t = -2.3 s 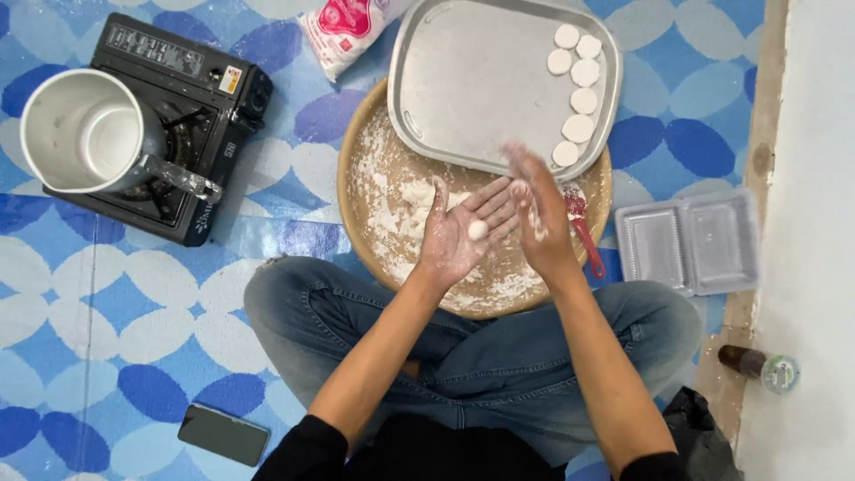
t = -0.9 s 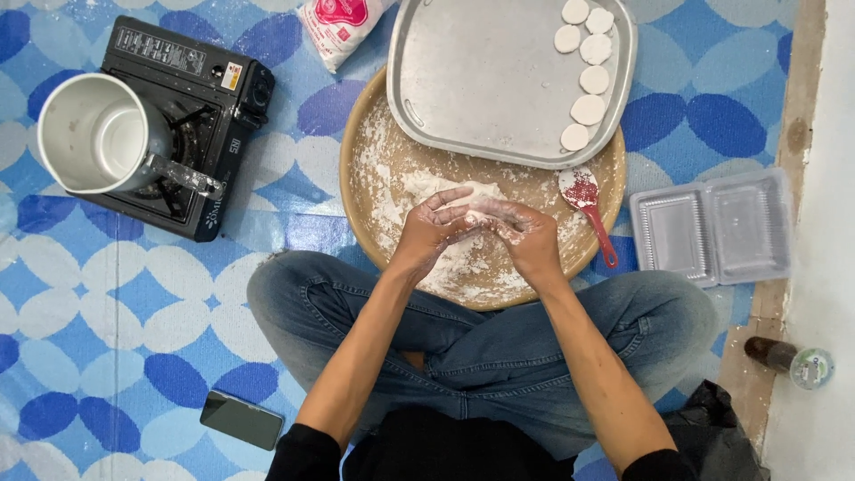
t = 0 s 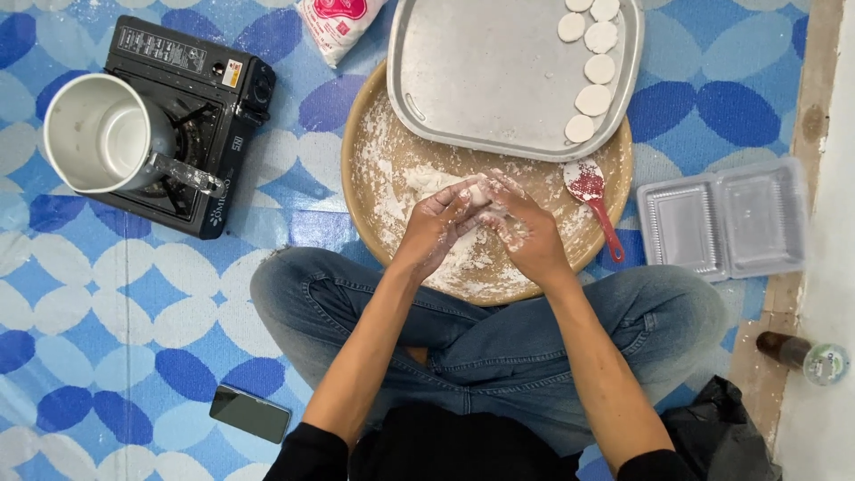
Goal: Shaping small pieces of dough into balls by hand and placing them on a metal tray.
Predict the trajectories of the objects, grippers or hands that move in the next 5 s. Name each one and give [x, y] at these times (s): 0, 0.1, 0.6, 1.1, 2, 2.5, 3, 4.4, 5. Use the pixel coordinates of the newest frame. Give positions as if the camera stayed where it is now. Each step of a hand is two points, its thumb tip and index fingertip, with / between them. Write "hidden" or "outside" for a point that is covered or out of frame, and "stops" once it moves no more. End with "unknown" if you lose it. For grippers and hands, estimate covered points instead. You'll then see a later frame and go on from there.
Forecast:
small white dough piece: [478, 194] [482, 198] [478, 197] [479, 197] [476, 196] [473, 208] [473, 217] [478, 210] [470, 207]
left hand: [467, 198]/[475, 184] [468, 202]/[476, 187] [475, 200]/[476, 186] [471, 198]/[475, 192] [472, 196]/[473, 182] [474, 215]/[461, 164] [453, 219]/[462, 184] [470, 203]/[476, 199] [467, 205]/[472, 200]
right hand: [489, 216]/[486, 190] [488, 217]/[488, 195] [488, 213]/[483, 195] [484, 210]/[484, 197] [484, 211]/[487, 196] [481, 218]/[479, 209] [473, 224]/[473, 210] [479, 214]/[482, 190] [495, 207]/[507, 182]

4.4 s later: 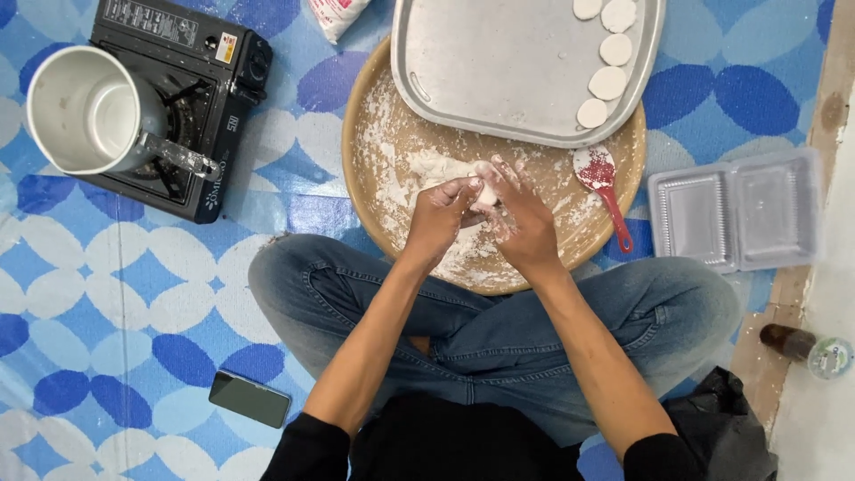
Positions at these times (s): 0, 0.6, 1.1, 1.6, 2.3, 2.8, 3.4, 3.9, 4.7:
small white dough piece: [484, 195] [474, 191] [459, 197] [451, 190] hidden hidden hidden hidden [472, 211]
left hand: [475, 188]/[482, 183] [472, 190]/[477, 185] [451, 179]/[469, 178] [442, 169]/[455, 158] [473, 200]/[493, 179] [411, 183]/[476, 132] [507, 177]/[497, 130] [486, 170]/[500, 133] [447, 144]/[522, 124]
right hand: [485, 200]/[489, 175] [502, 193]/[515, 167] [501, 203]/[520, 194] [493, 219]/[497, 215] [454, 187]/[454, 127] [410, 249]/[405, 128] [485, 177]/[493, 95] [502, 169]/[491, 92] [471, 165]/[447, 88]

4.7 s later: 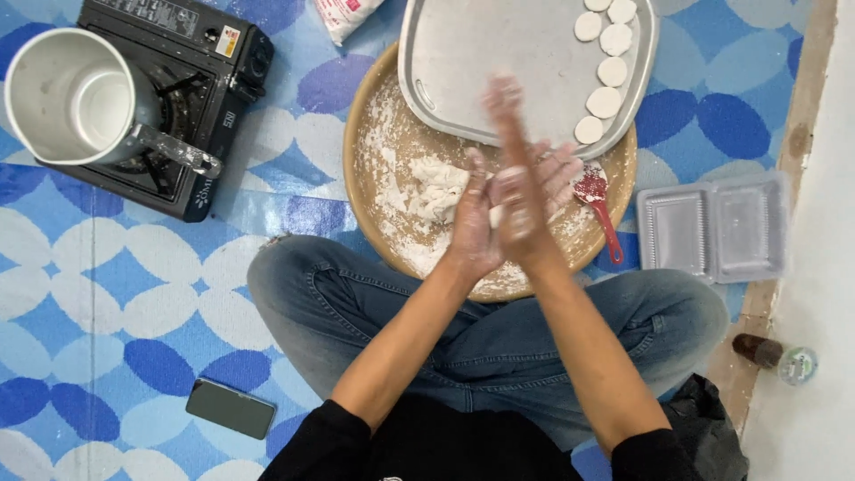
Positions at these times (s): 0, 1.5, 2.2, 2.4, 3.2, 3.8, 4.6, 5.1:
left hand: [467, 151]/[539, 135] [424, 164]/[499, 132] [428, 176]/[479, 182] [420, 296]/[433, 176] [396, 192]/[443, 164] [392, 214]/[443, 187] [411, 202]/[448, 160] [419, 219]/[479, 156]
right hand: [511, 170]/[489, 96] [426, 234]/[425, 160] [409, 255]/[429, 161] [392, 312]/[394, 211] [410, 236]/[422, 163] [397, 197]/[411, 122] [396, 236]/[398, 162] [410, 223]/[420, 160]

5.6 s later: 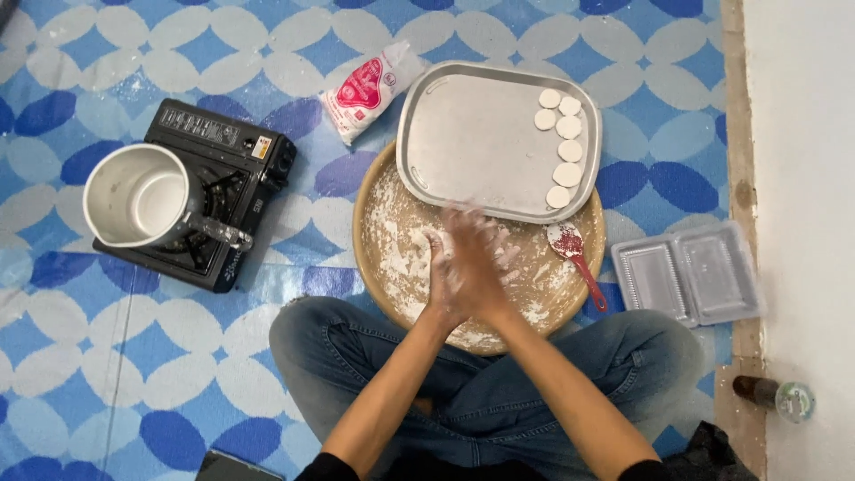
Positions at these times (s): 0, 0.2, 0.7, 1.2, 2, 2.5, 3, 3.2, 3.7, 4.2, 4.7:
small white dough piece: hidden hidden [462, 263] [473, 255] [478, 250] [477, 252] stops
left hand: [432, 246]/[466, 221] [449, 227]/[497, 234] [462, 272]/[457, 239] [462, 256]/[463, 247] [477, 261]/[468, 243] [472, 260]/[465, 242] [472, 260]/[467, 248] [473, 257]/[470, 246] [472, 261]/[470, 248] [473, 262]/[468, 249] [474, 263]/[472, 256]
right hand: [452, 226]/[474, 169] [446, 224]/[457, 171] [476, 277]/[476, 248] [477, 268]/[478, 252] [478, 258]/[478, 243] [480, 255]/[481, 243] [480, 259]/[482, 244] [479, 259]/[484, 241] [483, 257]/[488, 243] [483, 257]/[484, 249] [480, 257]/[482, 252]

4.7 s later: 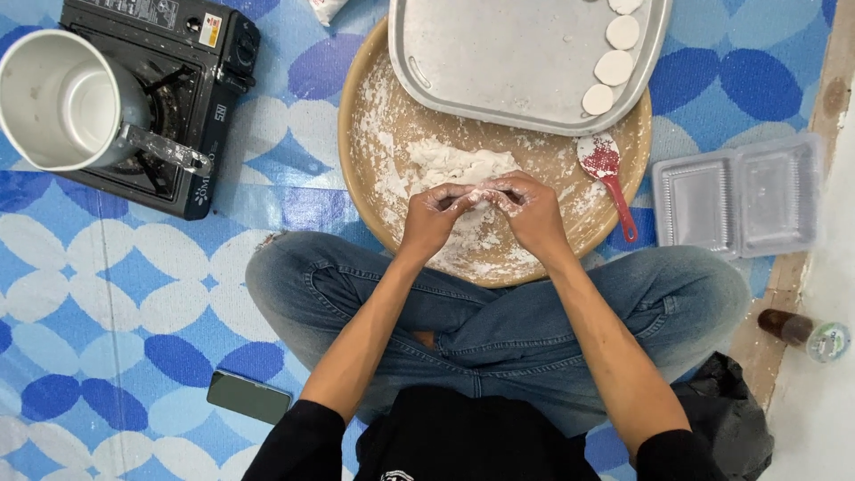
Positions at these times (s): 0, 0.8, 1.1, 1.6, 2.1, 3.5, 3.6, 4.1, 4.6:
right hand: [481, 196]/[484, 189] [480, 204]/[484, 184] [484, 200]/[485, 184] [481, 204]/[487, 187] [490, 194]/[493, 179] [484, 197]/[493, 175] [482, 201]/[496, 170] [484, 202]/[490, 180] [480, 207]/[489, 178]

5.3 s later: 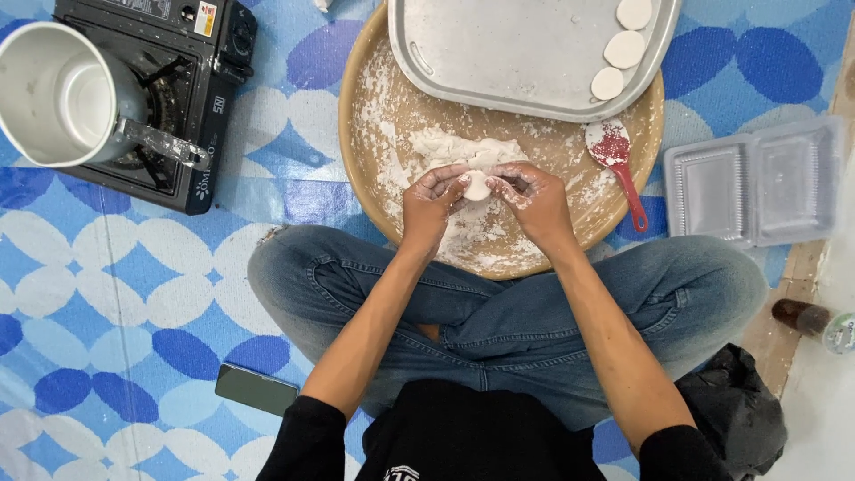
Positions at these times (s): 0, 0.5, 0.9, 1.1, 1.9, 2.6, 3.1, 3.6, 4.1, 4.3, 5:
small white dough piece: [476, 186] [477, 176] [477, 182] [475, 185] [480, 177] [499, 154] [585, 59] outside stops
large white dough lump: [466, 150] [466, 150] [466, 150] [466, 150] [466, 150] [466, 150] [466, 150] [466, 150] [499, 156] [500, 156] [506, 157]
left hand: [466, 179]/[462, 166] [473, 182]/[464, 159] [477, 184]/[474, 171] [470, 182]/[467, 169] [479, 185]/[470, 153] [487, 153]/[479, 130] [451, 119]/[466, 128] [453, 132]/[467, 136] [487, 179]/[490, 137] [489, 175]/[494, 140] [498, 183]/[496, 131]
right hand: [486, 186]/[492, 170] [488, 186]/[495, 173] [485, 189]/[491, 172] [480, 193]/[491, 171] [489, 186]/[499, 168] [522, 157]/[533, 136] [594, 66]/[608, 56] [614, 18]/outside [509, 164]/[504, 142] [508, 158]/[503, 147] [543, 152]/[548, 131]

